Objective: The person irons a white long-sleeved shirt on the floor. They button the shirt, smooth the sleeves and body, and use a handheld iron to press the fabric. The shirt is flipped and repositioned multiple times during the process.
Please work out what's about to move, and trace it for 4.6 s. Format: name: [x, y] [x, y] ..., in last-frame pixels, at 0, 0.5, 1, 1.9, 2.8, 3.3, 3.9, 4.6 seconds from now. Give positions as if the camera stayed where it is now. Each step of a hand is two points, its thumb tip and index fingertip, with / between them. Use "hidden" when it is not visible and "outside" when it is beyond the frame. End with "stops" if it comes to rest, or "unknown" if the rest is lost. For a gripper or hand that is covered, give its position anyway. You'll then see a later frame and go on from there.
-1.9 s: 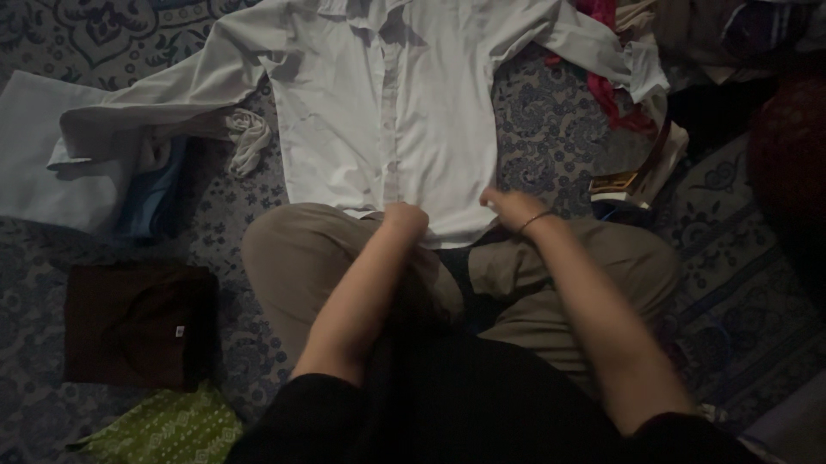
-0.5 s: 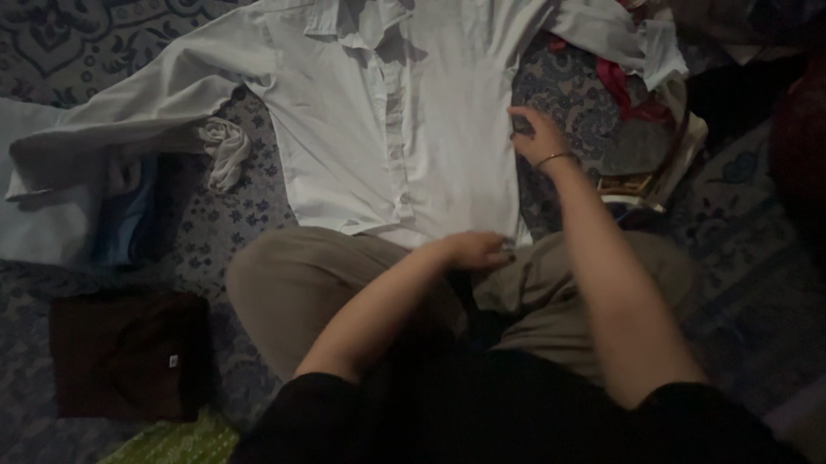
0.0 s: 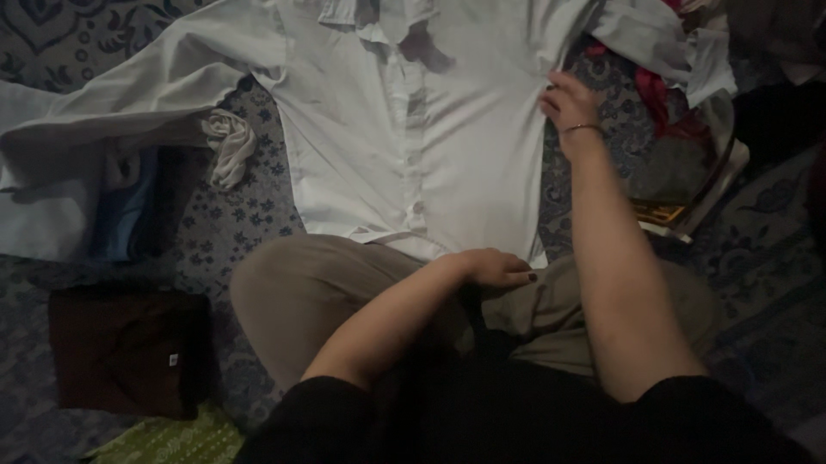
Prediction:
cream-handled electric iron: [684, 180] [684, 180] [684, 180] [684, 180] [684, 180] [686, 184] [579, 186] [493, 164]
left hand: [532, 280]/[528, 275] [532, 277]/[530, 270] [495, 269]/[483, 256] [489, 269]/[472, 261] [523, 267]/[529, 237] [528, 270]/[538, 262] [491, 284]/[490, 279] [454, 261]/[455, 251]
right hand: [549, 90]/[548, 71] [557, 178]/[557, 177] [549, 249]/[558, 246] [544, 223]/[548, 224] [566, 207]/[572, 205] [724, 191]/[714, 192] [589, 189]/[589, 176] [504, 164]/[518, 142]

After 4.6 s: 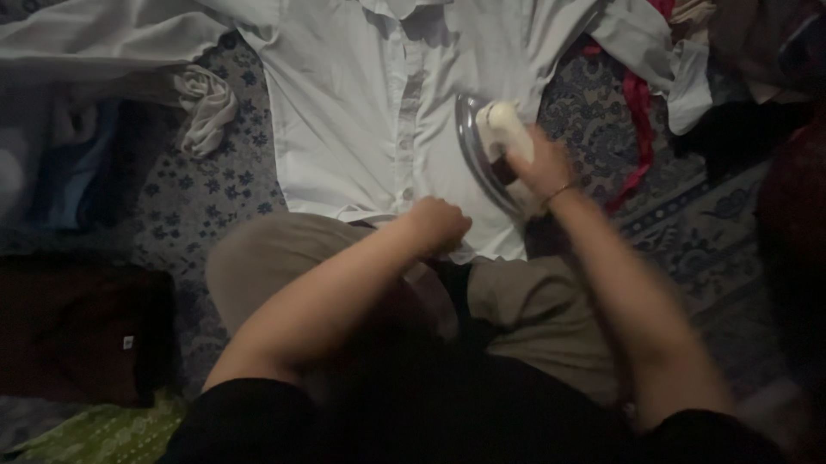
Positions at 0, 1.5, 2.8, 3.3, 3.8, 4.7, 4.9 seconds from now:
cream-handled electric iron: [498, 152] [440, 176] [428, 119] [435, 199] [456, 109] [575, 160] [595, 170]
left hand: [454, 244]/[454, 234] [442, 243]/[444, 239] [450, 224]/[454, 224] [448, 236]/[452, 225] [447, 213]/[443, 209] [405, 141]/[391, 121] [311, 78]/[276, 62]
right hand: [509, 153]/[522, 133] [465, 188]/[481, 173] [456, 109]/[468, 104] [469, 217]/[479, 190] [487, 99]/[507, 86] [612, 138]/[603, 150] [659, 139]/[664, 131]

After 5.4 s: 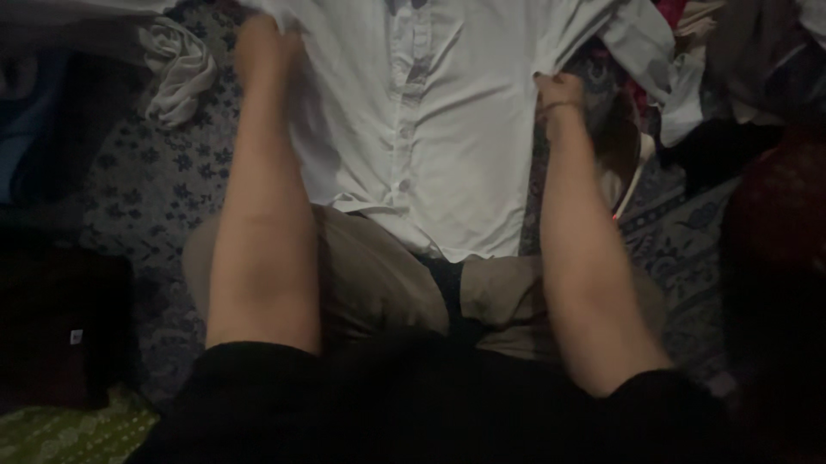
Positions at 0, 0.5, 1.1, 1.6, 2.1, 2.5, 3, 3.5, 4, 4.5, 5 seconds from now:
white long-sleeved shirt: [410, 88] [415, 32] [402, 22] [408, 19] [413, 32] [412, 60] [426, 65] [411, 60] stops
cream-handled electric iron: [622, 170] [622, 170] [622, 170] [622, 170] [622, 170] [622, 170] [622, 170] [547, 161] [518, 131] [494, 170] [456, 168]
left hand: [291, 25]/[273, 31] [362, 12]/[361, 3] [420, 95]/[401, 86] [382, 126]/[380, 120] [384, 142]/[386, 141] [400, 191]/[401, 188] [430, 173]/[418, 159] [430, 173]/[412, 169] [425, 181]/[413, 168] [431, 153]/[417, 145] [426, 136]/[411, 129]
right hand: [534, 77]/[538, 82] [566, 42]/[582, 16] [524, 122]/[524, 117] [514, 138]/[514, 140] [514, 148]/[514, 144] [531, 175]/[536, 179] [610, 189]/[608, 189] [545, 170]/[554, 148] [518, 136]/[539, 123] [495, 174]/[512, 161] [446, 157]/[466, 141]

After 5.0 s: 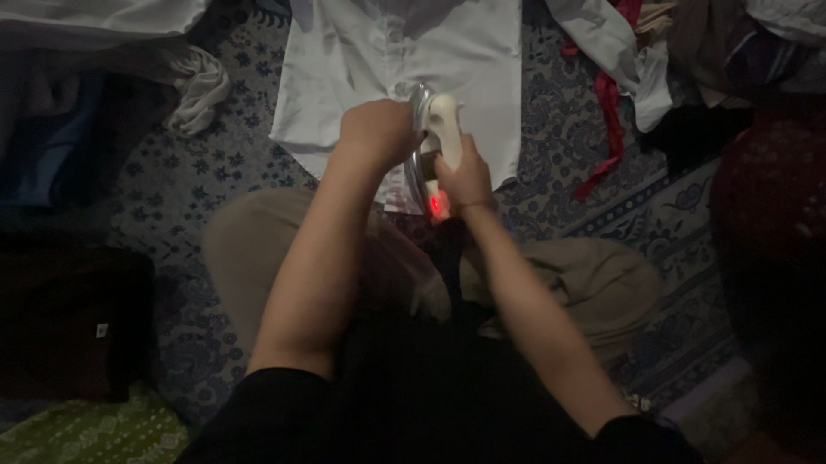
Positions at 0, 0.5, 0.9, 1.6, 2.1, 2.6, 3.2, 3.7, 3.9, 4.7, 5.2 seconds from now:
white long-sleeved shirt: [396, 62] [396, 62] [396, 62] [399, 76] [395, 81] [445, 76] [441, 71] [440, 67] [443, 70] [439, 78] [444, 86]
cream-handled electric iron: [435, 152] [432, 184] [457, 165] [600, 162] [590, 180] stops
left hand: [414, 134]/[400, 129] [396, 146]/[397, 146] [433, 201]/[430, 198] [458, 195]/[456, 193] [483, 175]/[482, 169] [443, 167]/[445, 152] [436, 169]/[431, 162] [442, 190]/[438, 186] [437, 191]/[432, 189] [430, 193]/[428, 191] [430, 210]/[430, 212]
right hand: [436, 154]/[454, 139] [439, 186]/[457, 172] [467, 165]/[483, 151] [607, 163]/[606, 167] [506, 194]/[509, 149] [615, 116]/[610, 97] [466, 174]/[455, 169] [473, 135]/[450, 125] [475, 140]/[453, 136] [503, 169]/[501, 174] [496, 173]/[508, 171]

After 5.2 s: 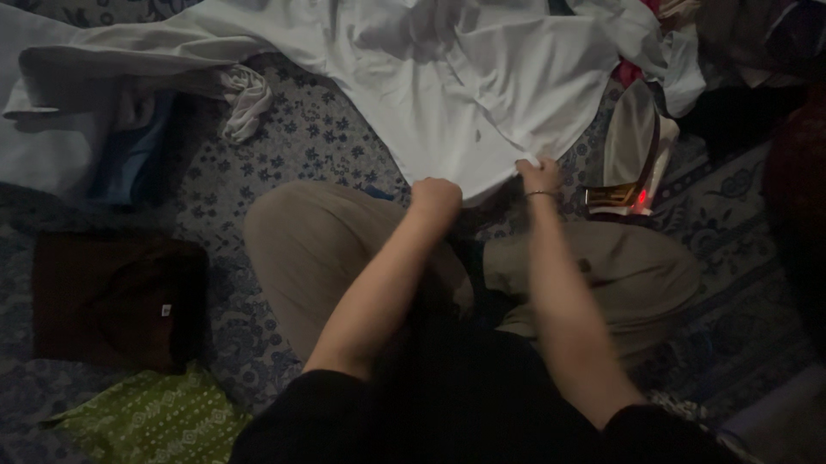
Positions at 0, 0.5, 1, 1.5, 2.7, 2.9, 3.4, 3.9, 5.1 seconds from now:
white long-sleeved shirt: [458, 75] [459, 79] [456, 78] [461, 81] [434, 58] [436, 57] [436, 54] [436, 58] [430, 29]
cream-handled electric iron: [635, 152] [635, 152] [613, 144] [550, 127] [441, 125] [428, 99] [431, 152] [424, 189] [421, 102]
left hand: [448, 200]/[447, 202] [443, 210]/[444, 211] [460, 207]/[459, 204] [498, 217]/[493, 205] [368, 108]/[350, 92] [372, 102]/[350, 89] [368, 110]/[346, 94] [366, 89]/[343, 89] [367, 24]/[365, 16]
right hand: [515, 162]/[528, 160] [672, 128]/[679, 130] [629, 146]/[628, 141] [561, 140]/[564, 129] [450, 118]/[463, 105] [437, 90]/[448, 81] [440, 158]/[438, 135] [435, 199]/[438, 174] [419, 94]/[438, 96]

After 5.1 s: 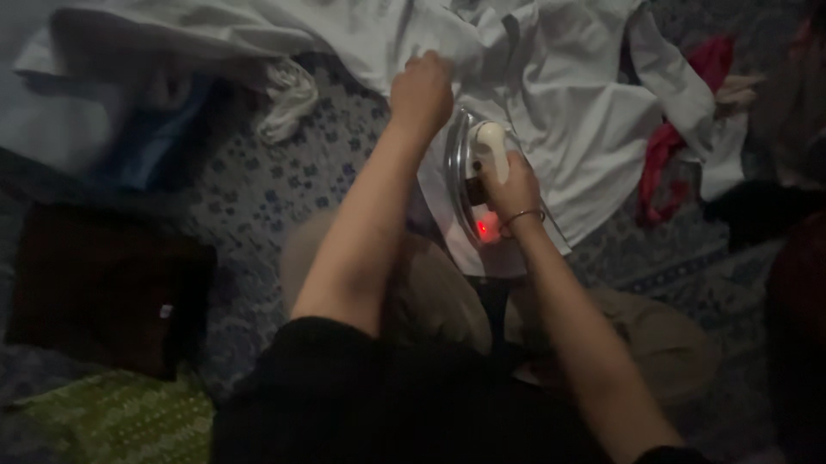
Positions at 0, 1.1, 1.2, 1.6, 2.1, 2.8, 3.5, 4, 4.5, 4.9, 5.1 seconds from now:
white long-sleeved shirt: [503, 97] [519, 96] [519, 94] [516, 93] [510, 92] [498, 109] [496, 113] [535, 156] [538, 168] [513, 162] [501, 166]
cream-handled electric iron: [483, 170] [479, 127] [478, 123] [481, 85] [463, 87] [432, 116] [520, 222] [661, 234] [639, 222] [573, 235] [552, 237]
left hand: [439, 80]/[438, 71] outside outside outside outside [429, 230]/[427, 229] [469, 245]/[463, 243] [592, 297]/[589, 286] [479, 192]/[479, 178] [403, 162]/[397, 148] [360, 197]/[361, 184]
right hand: [480, 160]/[497, 163] [475, 120]/[494, 110] [475, 113]/[493, 105] [479, 64]/[498, 65] [458, 79]/[471, 64] [430, 103]/[450, 92] [527, 213]/[540, 202] [669, 224]/[687, 230] [644, 240]/[672, 233] [580, 250]/[596, 246] [560, 249]/[580, 233]

